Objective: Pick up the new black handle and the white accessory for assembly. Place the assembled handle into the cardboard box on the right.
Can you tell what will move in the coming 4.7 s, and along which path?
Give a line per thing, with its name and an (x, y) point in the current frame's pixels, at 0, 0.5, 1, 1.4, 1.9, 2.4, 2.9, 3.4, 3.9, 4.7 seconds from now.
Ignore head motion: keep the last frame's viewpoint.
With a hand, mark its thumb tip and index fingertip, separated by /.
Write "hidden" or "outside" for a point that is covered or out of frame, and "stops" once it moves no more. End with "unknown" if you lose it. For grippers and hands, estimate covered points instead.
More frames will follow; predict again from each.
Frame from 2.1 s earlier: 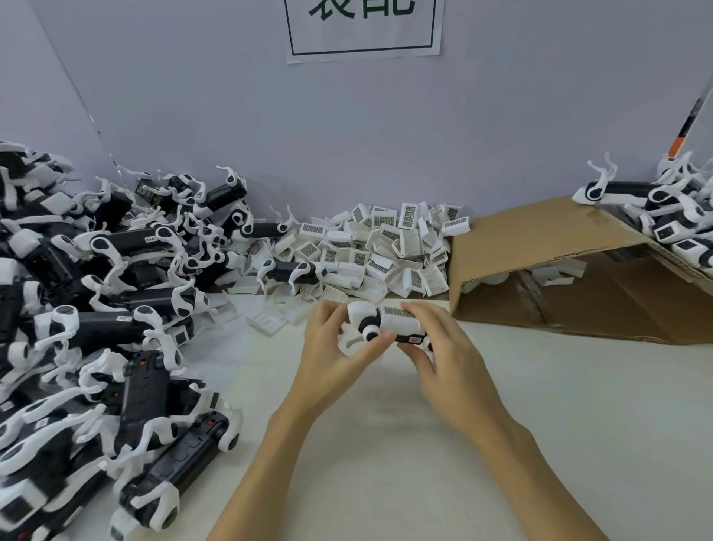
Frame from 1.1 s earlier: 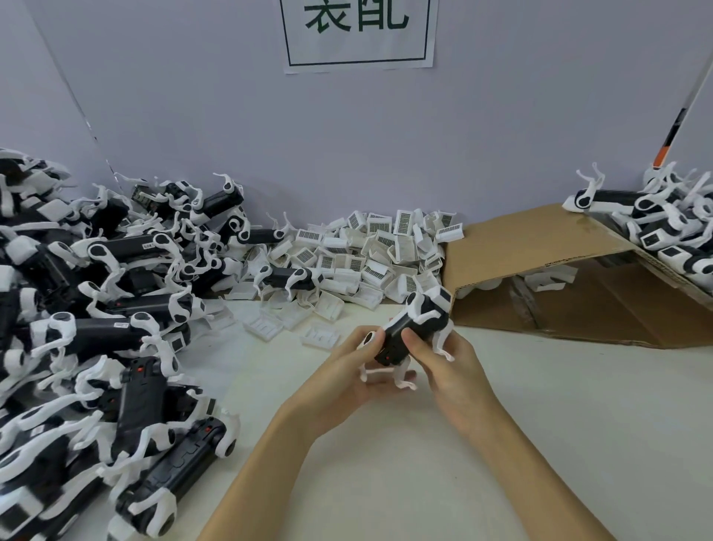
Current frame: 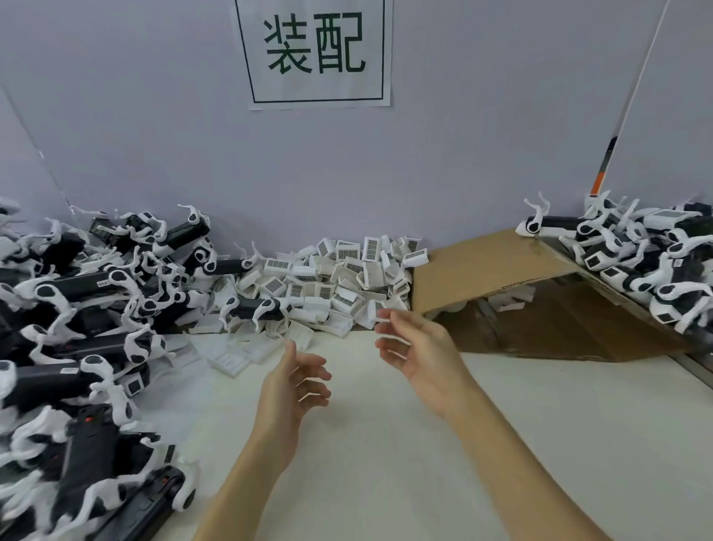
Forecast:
black robot-dog handle with white legs: (254, 309) (259, 309) (271, 299) (343, 332) (348, 356) (358, 350) (352, 346) (338, 363) (348, 375) (361, 366)
left hand: (295, 342)/(323, 366) (292, 315)/(275, 289) (295, 300)/(287, 284) (348, 338)/(341, 322) (338, 338)/(334, 340) (339, 347)/(349, 352) (337, 346)/(339, 333) (307, 331)/(331, 342) (334, 345)/(334, 347) (332, 352)/(337, 324)
right hand: (392, 317)/(379, 316) (353, 373)/(336, 376) (361, 370)/(344, 371) (407, 329)/(381, 340) (379, 340)/(365, 347) (392, 339)/(379, 334) (378, 348)/(369, 338) (363, 381)/(354, 328) (373, 345)/(364, 359) (393, 349)/(360, 356)

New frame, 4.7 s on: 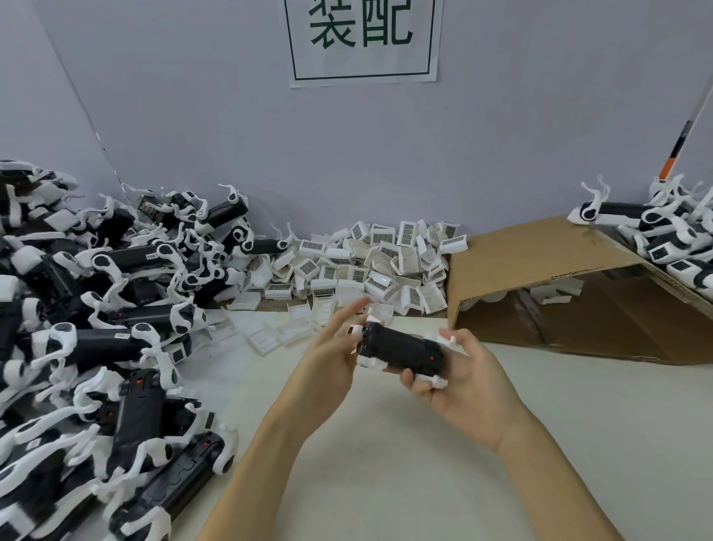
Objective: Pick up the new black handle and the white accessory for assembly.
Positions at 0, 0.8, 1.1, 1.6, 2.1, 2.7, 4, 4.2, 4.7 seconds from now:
black robot-dog handle with white legs: (401, 349) (397, 347) (394, 336) (352, 367) (369, 358) (326, 339) (388, 369) (397, 375) (378, 364)
white cover with grid panel: (380, 312) (380, 312) (380, 312) (380, 312) (380, 312) (381, 322) (396, 361) (406, 353) (377, 350)
left hand: (370, 334)/(375, 306) (357, 311)/(374, 298) (371, 328)/(372, 307) (302, 309)/(334, 339) (350, 322)/(353, 342) (302, 335)/(317, 342) (366, 331)/(379, 347) (372, 332)/(385, 346) (349, 337)/(365, 344)
right hand: (433, 334)/(397, 340) (393, 362)/(398, 332) (405, 341)/(422, 305) (346, 413)/(369, 355) (403, 331)/(386, 375) (378, 331)/(381, 326) (421, 336)/(408, 328) (427, 327)/(420, 324) (378, 363)/(369, 343)

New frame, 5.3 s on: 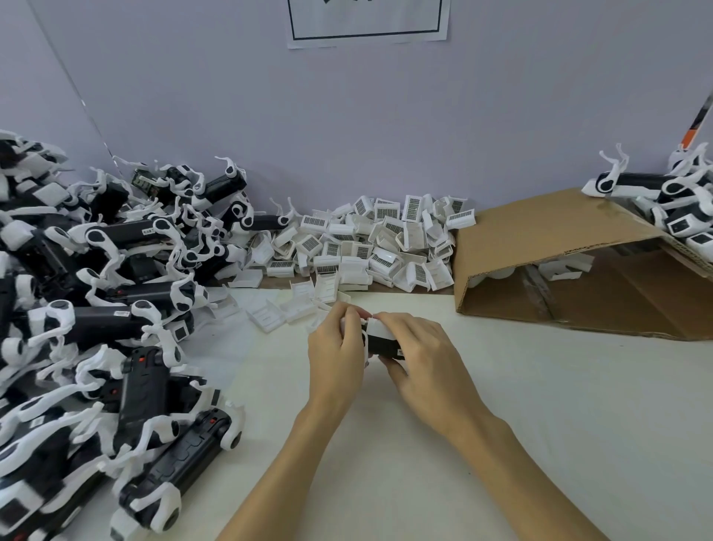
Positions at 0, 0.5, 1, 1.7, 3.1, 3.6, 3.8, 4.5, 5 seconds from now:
black robot-dog handle with white legs: (383, 342) (380, 343) (379, 340) (380, 338) (390, 320) (397, 315) (405, 305) (691, 84) hidden
white cover with grid panel: (381, 328) (378, 327) (380, 326) (383, 328) (396, 312) hidden hidden hidden hidden
left hand: (352, 315)/(372, 322) (349, 313)/(368, 322) (348, 310)/(370, 319) (364, 295)/(371, 315) (384, 313)/(376, 309) (336, 279)/(378, 301) (400, 329)/(399, 308) (351, 302)/(372, 323) (349, 323)/(352, 321)
right hand: (382, 359)/(375, 320) (374, 359)/(380, 320) (374, 354)/(381, 317) (374, 355)/(379, 311) (392, 338)/(399, 305) (401, 328)/(404, 308) (406, 323)/(404, 314) (635, 139)/(588, 159) (399, 325)/(380, 324)

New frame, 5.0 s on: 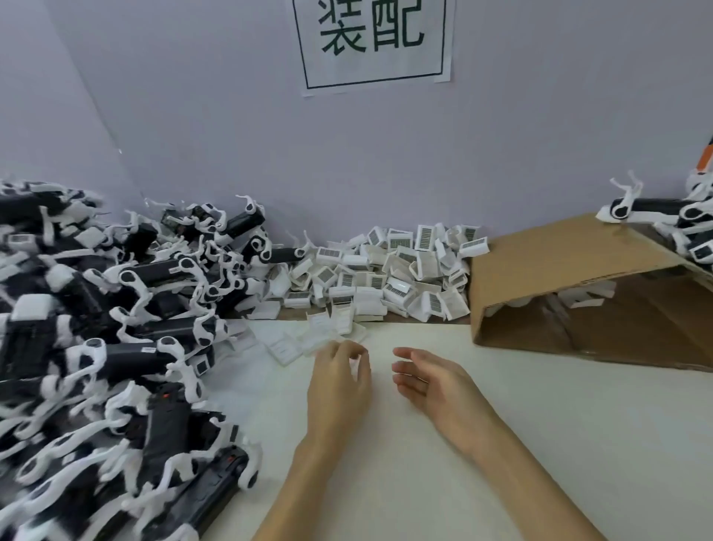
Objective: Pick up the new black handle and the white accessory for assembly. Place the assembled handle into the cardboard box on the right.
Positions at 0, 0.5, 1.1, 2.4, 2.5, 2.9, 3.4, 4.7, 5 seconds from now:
black robot-dog handle with white legs: (158, 272) (162, 271) (436, 321) (414, 345) (416, 340) (412, 347) (406, 376) (395, 371) (410, 371)
left hand: (363, 355)/(366, 353) (225, 329)/(218, 310) (413, 320)/(416, 312) (394, 334)/(396, 325) (393, 336)/(386, 311) (364, 317)/(385, 336) (373, 347)/(379, 357) (349, 322)/(381, 333) (366, 317)/(400, 325)
right hand: (413, 358)/(394, 356) (409, 360)/(392, 361) (469, 317)/(454, 308) (434, 335)/(428, 348) (432, 344)/(432, 334) (424, 364)/(430, 320) (420, 362)/(419, 327) (429, 392)/(393, 358) (397, 384)/(393, 361)

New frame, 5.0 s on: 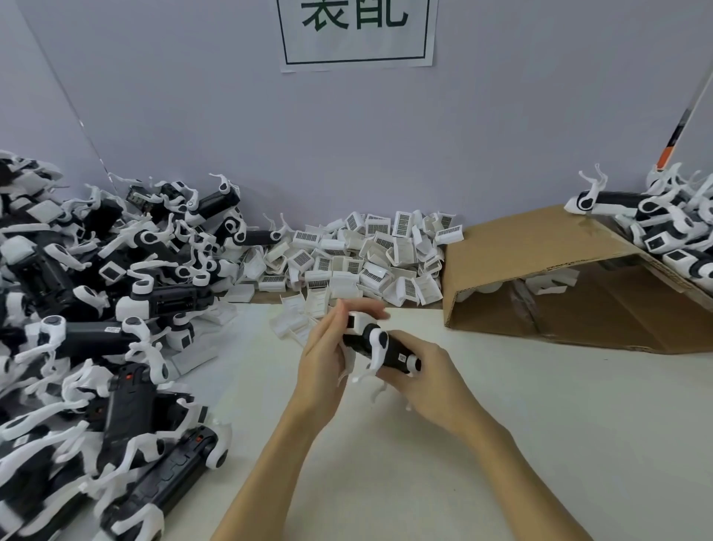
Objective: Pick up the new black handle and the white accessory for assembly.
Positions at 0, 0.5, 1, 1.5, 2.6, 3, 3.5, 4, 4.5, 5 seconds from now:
black robot-dog handle with white legs: (381, 348) (378, 341) (273, 329) (286, 328) (388, 358) (381, 355) (396, 345) (409, 369) (396, 349) (388, 344)
white cover with grid panel: (303, 330) (303, 330) (324, 342) (341, 352) (381, 347) (380, 346) (395, 333) (413, 366) (402, 356) (397, 345)
left hand: (341, 298)/(375, 307) (356, 316)/(358, 308) (224, 345)/(247, 326) (237, 342)/(260, 323) (346, 317)/(371, 334) (342, 307)/(370, 334) (424, 355)/(407, 329) (400, 367)/(403, 326) (393, 343)/(389, 323) (379, 321)/(378, 339)
right hand: (370, 365)/(367, 342) (388, 348)/(385, 317) (341, 369)/(329, 346) (343, 363)/(332, 336) (389, 360)/(384, 325) (396, 358)/(384, 319) (411, 366)/(405, 324) (415, 355)/(416, 385) (409, 356)/(401, 331) (394, 369)/(394, 324)

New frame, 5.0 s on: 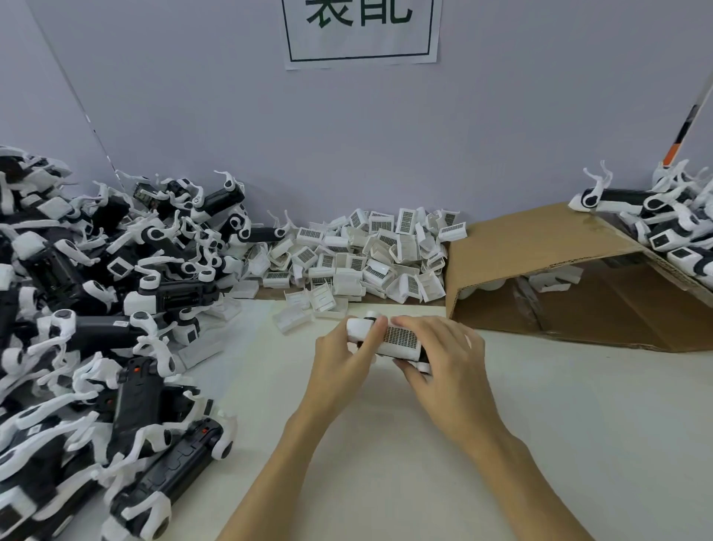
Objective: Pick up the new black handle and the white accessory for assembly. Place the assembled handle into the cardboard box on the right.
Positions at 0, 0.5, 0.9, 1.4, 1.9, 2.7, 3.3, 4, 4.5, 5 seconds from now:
black robot-dog handle with white legs: (390, 339) (392, 336) (410, 328) (410, 336) (393, 338) hidden hidden hidden hidden hidden
black robot-dog handle with white legs: (176, 297) (176, 297) (176, 297) (176, 297) (176, 297) (176, 297) (176, 297) (410, 314) (399, 334) (394, 320)
left hand: (381, 317)/(380, 334) (394, 322)/(384, 331) (396, 329)/(400, 316) (393, 339)/(400, 320) (406, 348)/(394, 312) (296, 304)/(328, 326) (300, 308)/(288, 279) (391, 326)/(397, 297) (393, 322)/(384, 317) (371, 301)/(381, 320)
right hand: (396, 364)/(396, 320) (399, 357)/(398, 324) (406, 348)/(408, 320) (402, 356)/(411, 325) (403, 357)/(402, 316) (553, 179)/(510, 191) (385, 335)/(367, 344) (430, 303)/(428, 283) (421, 315)/(414, 334) (412, 315)/(410, 344)

